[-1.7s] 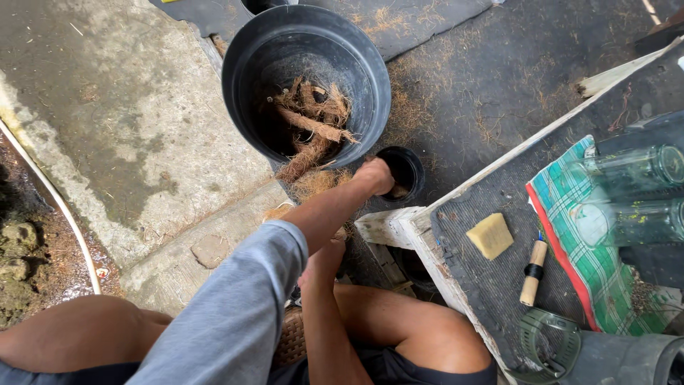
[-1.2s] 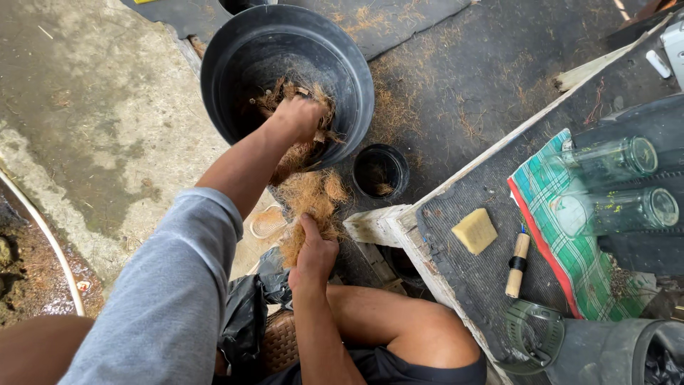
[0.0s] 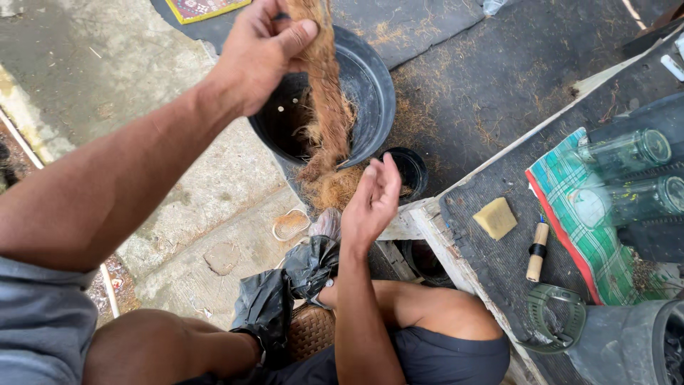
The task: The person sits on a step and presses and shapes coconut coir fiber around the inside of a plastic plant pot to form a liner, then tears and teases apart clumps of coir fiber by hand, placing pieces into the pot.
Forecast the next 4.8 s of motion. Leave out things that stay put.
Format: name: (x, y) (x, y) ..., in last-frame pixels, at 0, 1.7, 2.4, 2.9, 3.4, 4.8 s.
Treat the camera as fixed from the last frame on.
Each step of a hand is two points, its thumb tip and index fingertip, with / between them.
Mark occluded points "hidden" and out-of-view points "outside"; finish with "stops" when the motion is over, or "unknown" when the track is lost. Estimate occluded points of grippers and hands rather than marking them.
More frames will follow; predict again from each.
long coir fiber strip: (324, 80) (322, 107) (319, 104) (316, 101) (332, 109) (328, 125)
left hand: (329, 14)/outside (339, 62)/(335, 45) unknown
right hand: (369, 159)/(393, 142) (344, 133)/(348, 125) (383, 138)/(382, 133) (349, 148)/(361, 128) (346, 153)/(352, 148) (343, 156)/(346, 142)

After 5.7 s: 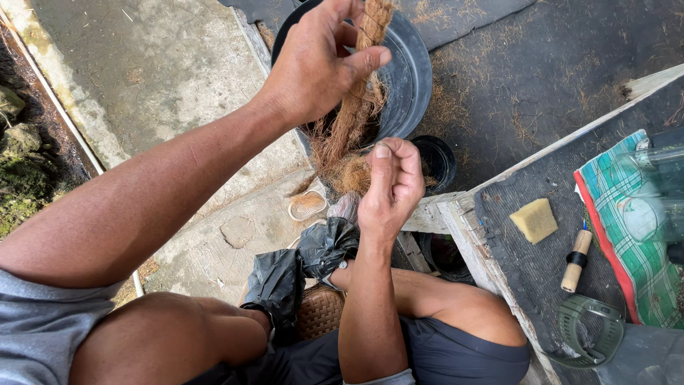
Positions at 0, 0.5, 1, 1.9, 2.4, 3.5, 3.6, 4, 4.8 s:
long coir fiber strip: (354, 91) (350, 86) (370, 115) (369, 120) (353, 100) (364, 129) (364, 128) (366, 129) (358, 136)
left hand: (401, 45)/(378, 12) (378, 18)/(379, 7) (390, 49)/(414, 38) (409, 82)/(405, 70) (380, 51)/(374, 35) (385, 73)/(408, 70) (383, 74)/(407, 69) (388, 97)/(401, 85) (383, 137)/(382, 119)
right hand: (381, 148)/(377, 145) (348, 161)/(346, 157) (380, 152)/(388, 143) (379, 154)/(381, 152) (316, 194)/(317, 194) (379, 155)/(388, 145) (379, 155)/(388, 145) (379, 153)/(386, 143) (371, 151)/(377, 147)

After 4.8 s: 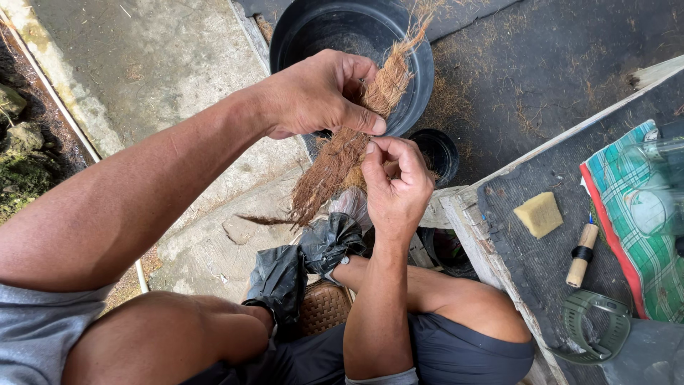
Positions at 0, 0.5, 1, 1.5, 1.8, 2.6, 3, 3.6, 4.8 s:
long coir fiber strip: (358, 130) (365, 135) (354, 121) (355, 121) (361, 136) (389, 134) (391, 128) (361, 133) (382, 127)
left hand: (384, 131)/(383, 112) (395, 127)/(363, 116) (383, 106)/(366, 108) (375, 118)/(386, 97) (376, 144)/(388, 123) (385, 159)/(396, 123) (374, 155)/(390, 118) (367, 147)/(386, 123) (366, 146)/(379, 121)
right hand: (372, 146)/(378, 141) (378, 155)/(381, 150) (345, 169)/(348, 163) (380, 157)/(386, 153) (389, 147)/(401, 138) (399, 144)/(405, 142) (402, 147)/(403, 147) (395, 139)/(406, 127) (398, 145)/(413, 137)

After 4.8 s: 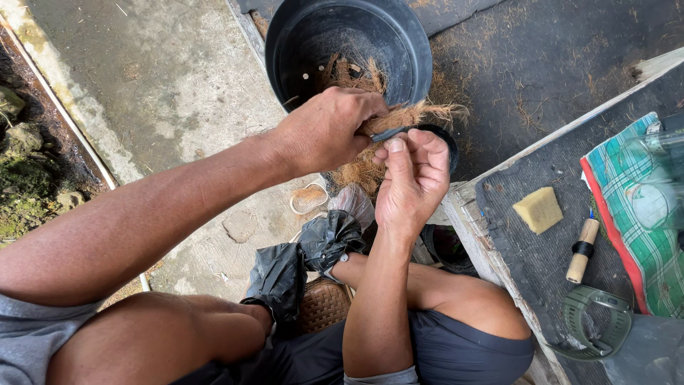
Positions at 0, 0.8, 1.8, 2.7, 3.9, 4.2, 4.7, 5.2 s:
long coir fiber strip: (379, 123) (349, 106) (348, 118) (347, 124) (369, 116) (369, 118) (350, 118) (360, 139)
left hand: (364, 143)/(376, 117) (372, 120)/(366, 105) (380, 105)/(369, 110) (368, 113)/(357, 112) (377, 130)/(372, 122) (371, 132)/(368, 121) (363, 111)/(355, 101) (381, 134)/(373, 118)
right hand: (396, 141)/(411, 132) (377, 142)/(389, 127) (407, 141)/(409, 133) (425, 141)/(424, 134) (386, 139)/(394, 135) (394, 142)/(396, 141) (356, 154)/(353, 147) (384, 143)/(390, 126)

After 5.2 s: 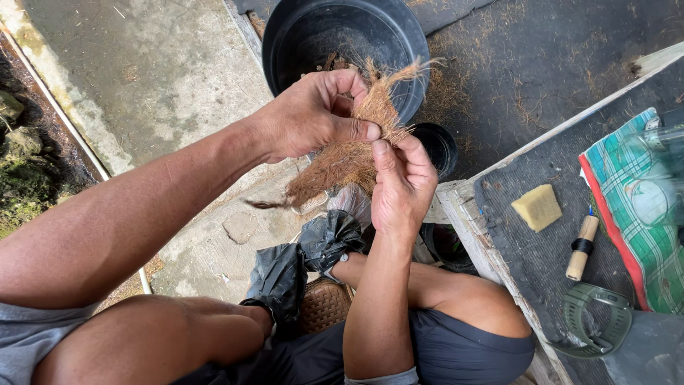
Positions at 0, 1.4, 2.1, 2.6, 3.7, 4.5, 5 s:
long coir fiber strip: (358, 139) (374, 141) (357, 116) (362, 124) (379, 148) (389, 128) (384, 145)
left hand: (378, 133)/(371, 118) (364, 136)/(373, 122) (359, 95)/(354, 70) (363, 110)/(362, 79) (369, 150)/(370, 136) (378, 168)/(392, 136) (382, 169)/(378, 133)
right hand: (382, 142)/(388, 125) (390, 139)/(402, 114) (358, 155)/(373, 130) (385, 139)/(389, 130) (387, 139)/(392, 140) (404, 137)/(380, 139) (410, 137)/(394, 129)

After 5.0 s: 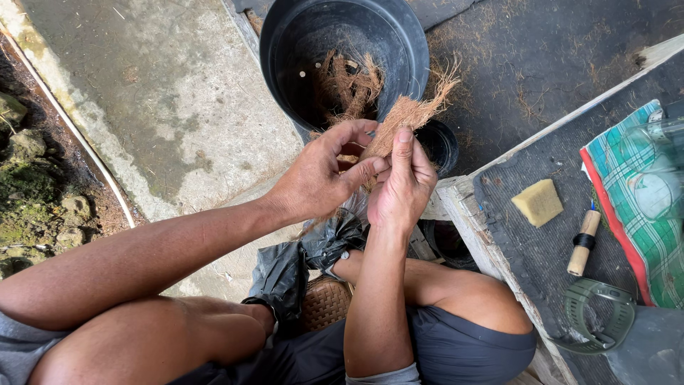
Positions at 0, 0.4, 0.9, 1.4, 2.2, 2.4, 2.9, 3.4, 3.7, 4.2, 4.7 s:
long coir fiber strip: (383, 141) (380, 136) (370, 148) (359, 158) (356, 159) (355, 154) (359, 162) (353, 148) (358, 149) (358, 144) (289, 80)
left hand: (380, 165)/(376, 129) (372, 164)/(371, 120) (365, 168)/(372, 140) (359, 173)/(357, 187) (355, 169)/(344, 187) (352, 166)/(346, 180) (347, 168)/(357, 189) (347, 160)/(345, 179) (348, 157)/(350, 176) (346, 161)/(342, 178) (292, 78)/(309, 95)
right hand: (409, 133)/(393, 125) (397, 134)/(397, 123) (393, 136)/(399, 130) (378, 138)/(386, 122) (375, 142)/(376, 111) (374, 138)/(372, 115) (392, 133)/(383, 114) (363, 136)/(362, 115) (369, 134)/(359, 121) (372, 130)/(363, 113) (323, 145)/(316, 112)

